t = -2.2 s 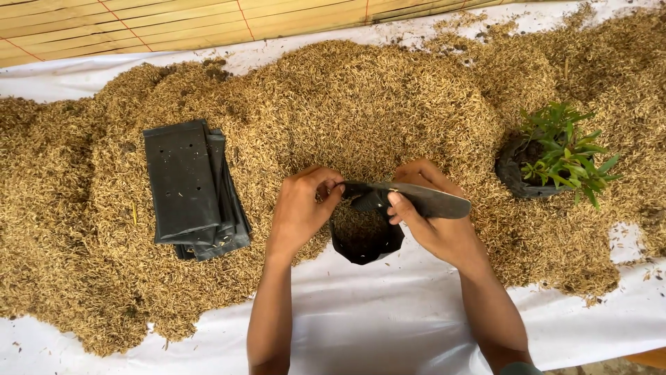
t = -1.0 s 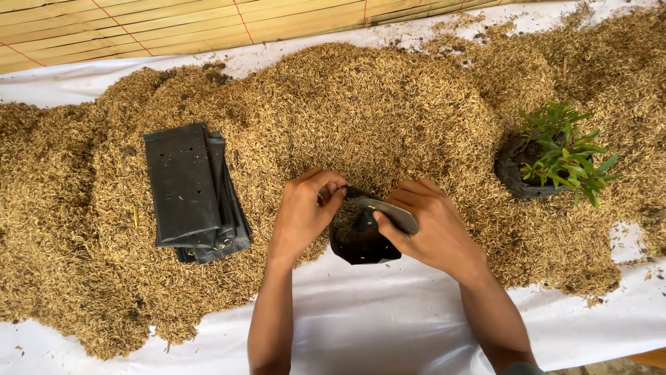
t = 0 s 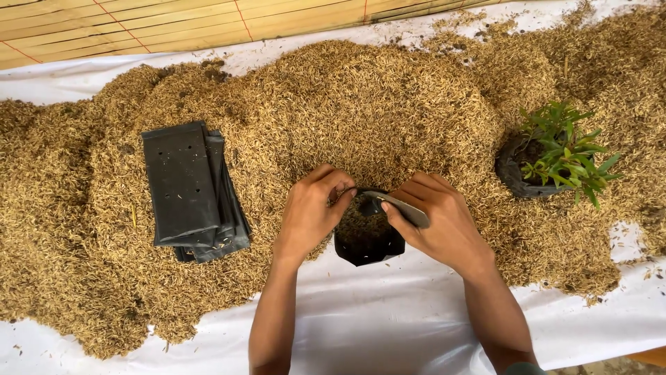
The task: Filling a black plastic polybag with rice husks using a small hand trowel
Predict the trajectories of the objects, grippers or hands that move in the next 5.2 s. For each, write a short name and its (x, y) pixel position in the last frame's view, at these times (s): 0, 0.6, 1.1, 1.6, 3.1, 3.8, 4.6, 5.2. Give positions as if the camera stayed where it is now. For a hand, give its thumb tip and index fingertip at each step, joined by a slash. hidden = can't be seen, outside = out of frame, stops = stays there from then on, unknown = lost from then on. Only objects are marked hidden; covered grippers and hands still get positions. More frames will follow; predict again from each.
small dark hand trowel: (393, 206) (385, 233) (395, 210) (384, 215) (399, 246) (410, 217) (401, 217) (388, 227)
left hand: (347, 195)/(354, 187) (346, 193)/(352, 186) (345, 195)/(351, 186) (345, 194)/(353, 186) (353, 194)/(358, 188) (346, 198)/(353, 188) (349, 211)/(346, 224) (346, 202)/(349, 197)
right hand: (385, 204)/(391, 211) (375, 228)/(387, 237) (390, 211)/(398, 219) (379, 211)/(380, 215) (396, 257)/(381, 245) (405, 222)/(394, 212) (393, 215)/(387, 205) (379, 227)/(372, 220)

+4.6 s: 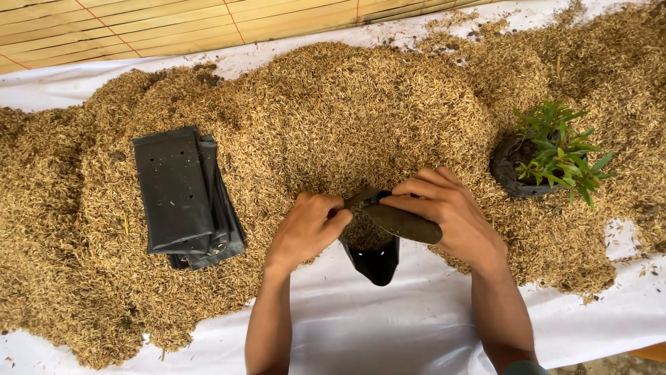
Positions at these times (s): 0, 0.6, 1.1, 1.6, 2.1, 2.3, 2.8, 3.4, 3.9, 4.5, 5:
small dark hand trowel: (398, 221) (384, 230) (389, 226) (382, 225) (420, 193) (450, 125) (377, 74) (406, 47) (415, 60) (395, 35) (361, 47)
left hand: (345, 215)/(343, 228) (342, 206)/(345, 201) (342, 216)/(345, 215) (336, 208)/(347, 193) (336, 207)/(347, 194) (337, 209)/(349, 196) (337, 209)/(350, 198) (338, 205)/(349, 197) stops
right hand: (389, 219)/(383, 209) (375, 231)/(368, 223) (390, 231)/(382, 225) (379, 234)/(377, 222) (393, 211)/(378, 204) (442, 165)/(419, 156) (405, 121)/(399, 94) (438, 66)/(430, 34) (443, 62)/(431, 43) (436, 54)/(428, 41) (402, 64)/(385, 46)

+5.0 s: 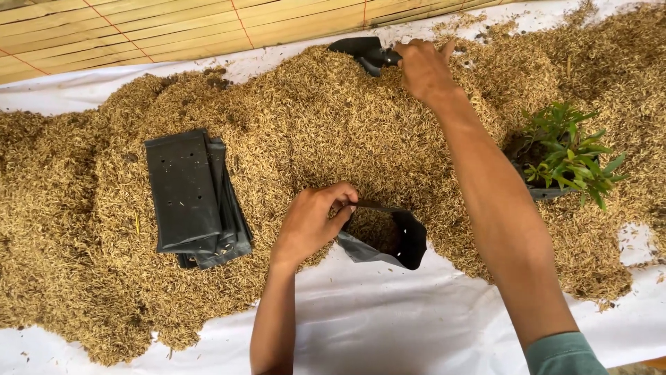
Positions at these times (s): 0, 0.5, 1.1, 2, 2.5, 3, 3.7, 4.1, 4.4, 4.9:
small dark hand trowel: (370, 53) (381, 65) (375, 70) (414, 75) (433, 188) (400, 220) (474, 148) (438, 144) (428, 143) (435, 141)
left hand: (345, 208)/(355, 201) (345, 208)/(354, 202) (344, 208)/(356, 200) (347, 256)/(354, 250) (351, 248)/(356, 244) (350, 253)/(355, 248) (360, 238)/(364, 231) (358, 227)/(366, 203) (358, 227)/(366, 203) (362, 281)/(362, 192)
right hand: (412, 69)/(395, 52) (402, 72)/(404, 64) (388, 73)/(401, 68) (436, 73)/(446, 72) (466, 178)/(467, 177) (419, 214)/(439, 204) (514, 148)/(527, 144) (463, 147)/(472, 145) (449, 145)/(458, 144) (454, 144)/(466, 145)

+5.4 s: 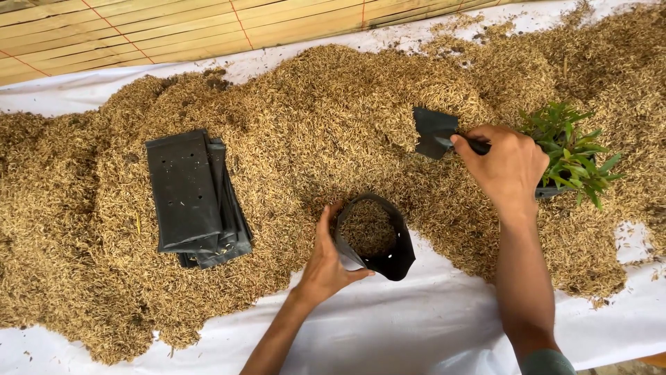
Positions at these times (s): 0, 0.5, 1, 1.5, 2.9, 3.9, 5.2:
open black plastic polybag: (374, 235) (376, 214) (376, 217) (342, 203) (291, 193) stops
small dark hand trowel: (441, 134) (451, 139) (396, 197) (461, 163) (433, 153) (395, 210) (390, 260)
left hand: (374, 271)/(329, 205) (383, 247)/(335, 195) (382, 248)/(335, 196) (365, 237)/(312, 196) (328, 221)/(317, 219) (329, 220)/(317, 218) (324, 221)/(311, 212)
right hand: (466, 139)/(473, 133) (486, 137)/(493, 135) (421, 189)/(437, 180) (494, 188)/(488, 167) (460, 183)/(452, 188) (417, 226)/(422, 219) (424, 261)/(423, 257)

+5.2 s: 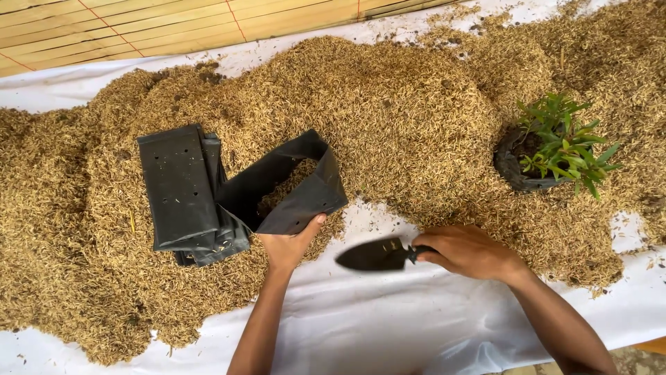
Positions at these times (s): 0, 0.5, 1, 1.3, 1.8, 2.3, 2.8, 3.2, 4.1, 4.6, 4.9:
open black plastic polybag: (287, 187) (286, 188) (307, 190) (347, 209) (382, 218) (380, 211) stops
small dark hand trowel: (387, 254) (416, 264) (404, 209) (414, 170) (412, 152) (450, 155) (472, 164) (500, 177) (448, 163) (447, 156) (444, 154)
left hand: (321, 217)/(308, 208) (324, 216)/(312, 214) (340, 222)/(314, 202) (370, 240)/(327, 203) (384, 252)/(331, 189) (388, 246)/(331, 191) (360, 219)/(363, 201) (354, 208)/(357, 191) (394, 251)/(374, 226) (381, 245)/(377, 222) (346, 260)/(331, 188)
right hand: (420, 254)/(420, 251) (459, 254)/(444, 256) (442, 226)/(430, 218) (454, 188)/(449, 177) (455, 170)/(450, 153) (494, 175)/(491, 155) (520, 187)/(520, 166) (551, 200)/(555, 185) (474, 176)/(477, 173) (465, 169)/(466, 162) (462, 170)/(465, 162)

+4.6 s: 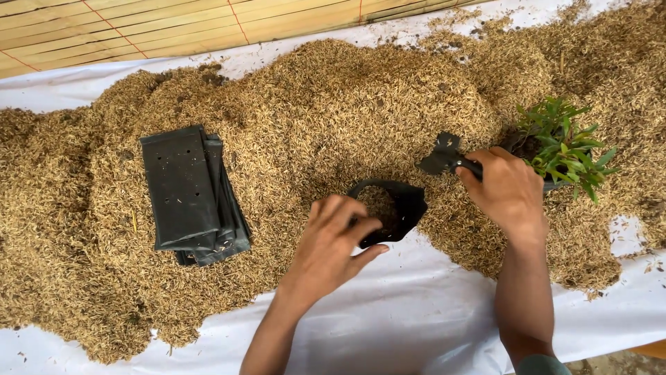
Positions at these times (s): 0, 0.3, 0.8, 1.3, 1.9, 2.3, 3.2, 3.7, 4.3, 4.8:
small dark hand trowel: (447, 157) (445, 154) (450, 157) (470, 159) (459, 196) (416, 203) (439, 144) (437, 151) (410, 191) (418, 194)
left hand: (381, 246)/(378, 223) (347, 260)/(332, 188) (365, 251)/(338, 181) (376, 215)/(364, 201) (368, 206)/(362, 187) (367, 204)/(360, 181) (367, 205)/(359, 192) (365, 204)/(359, 189) (364, 204)/(358, 189) (365, 211)/(350, 221)
right hand: (466, 170)/(467, 163) (463, 170)/(466, 163) (474, 171)/(472, 163) (494, 170)/(500, 161) (500, 206)/(500, 193) (448, 210)/(449, 198) (445, 193)/(436, 141) (426, 179)/(424, 156) (394, 195)/(394, 186) (408, 193)/(410, 192)

